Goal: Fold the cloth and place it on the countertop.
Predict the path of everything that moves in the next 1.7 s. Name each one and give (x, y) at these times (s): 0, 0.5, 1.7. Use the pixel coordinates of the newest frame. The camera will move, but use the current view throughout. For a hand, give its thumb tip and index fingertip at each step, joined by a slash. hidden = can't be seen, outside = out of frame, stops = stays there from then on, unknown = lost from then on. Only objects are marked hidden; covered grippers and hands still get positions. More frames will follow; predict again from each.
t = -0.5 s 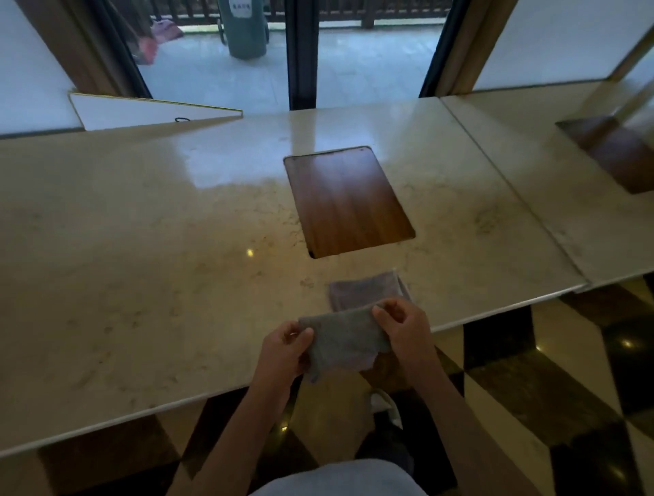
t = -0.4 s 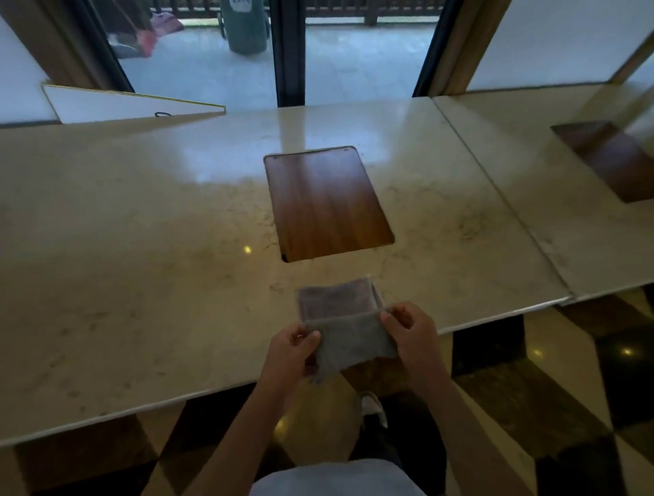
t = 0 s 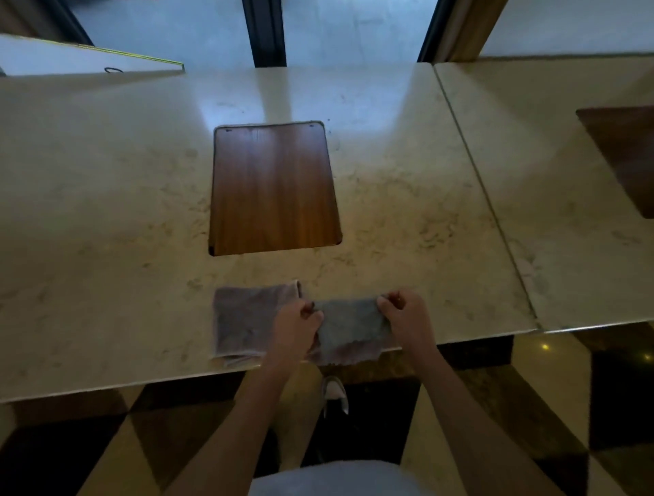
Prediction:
gray-green cloth with purple underside: (349, 328) (351, 306) (353, 317)
left hand: (317, 314)/(314, 324) (314, 297)/(311, 297) (326, 313)/(324, 316)
right hand: (379, 300)/(383, 309) (383, 284)/(388, 290) (384, 314)/(382, 308)

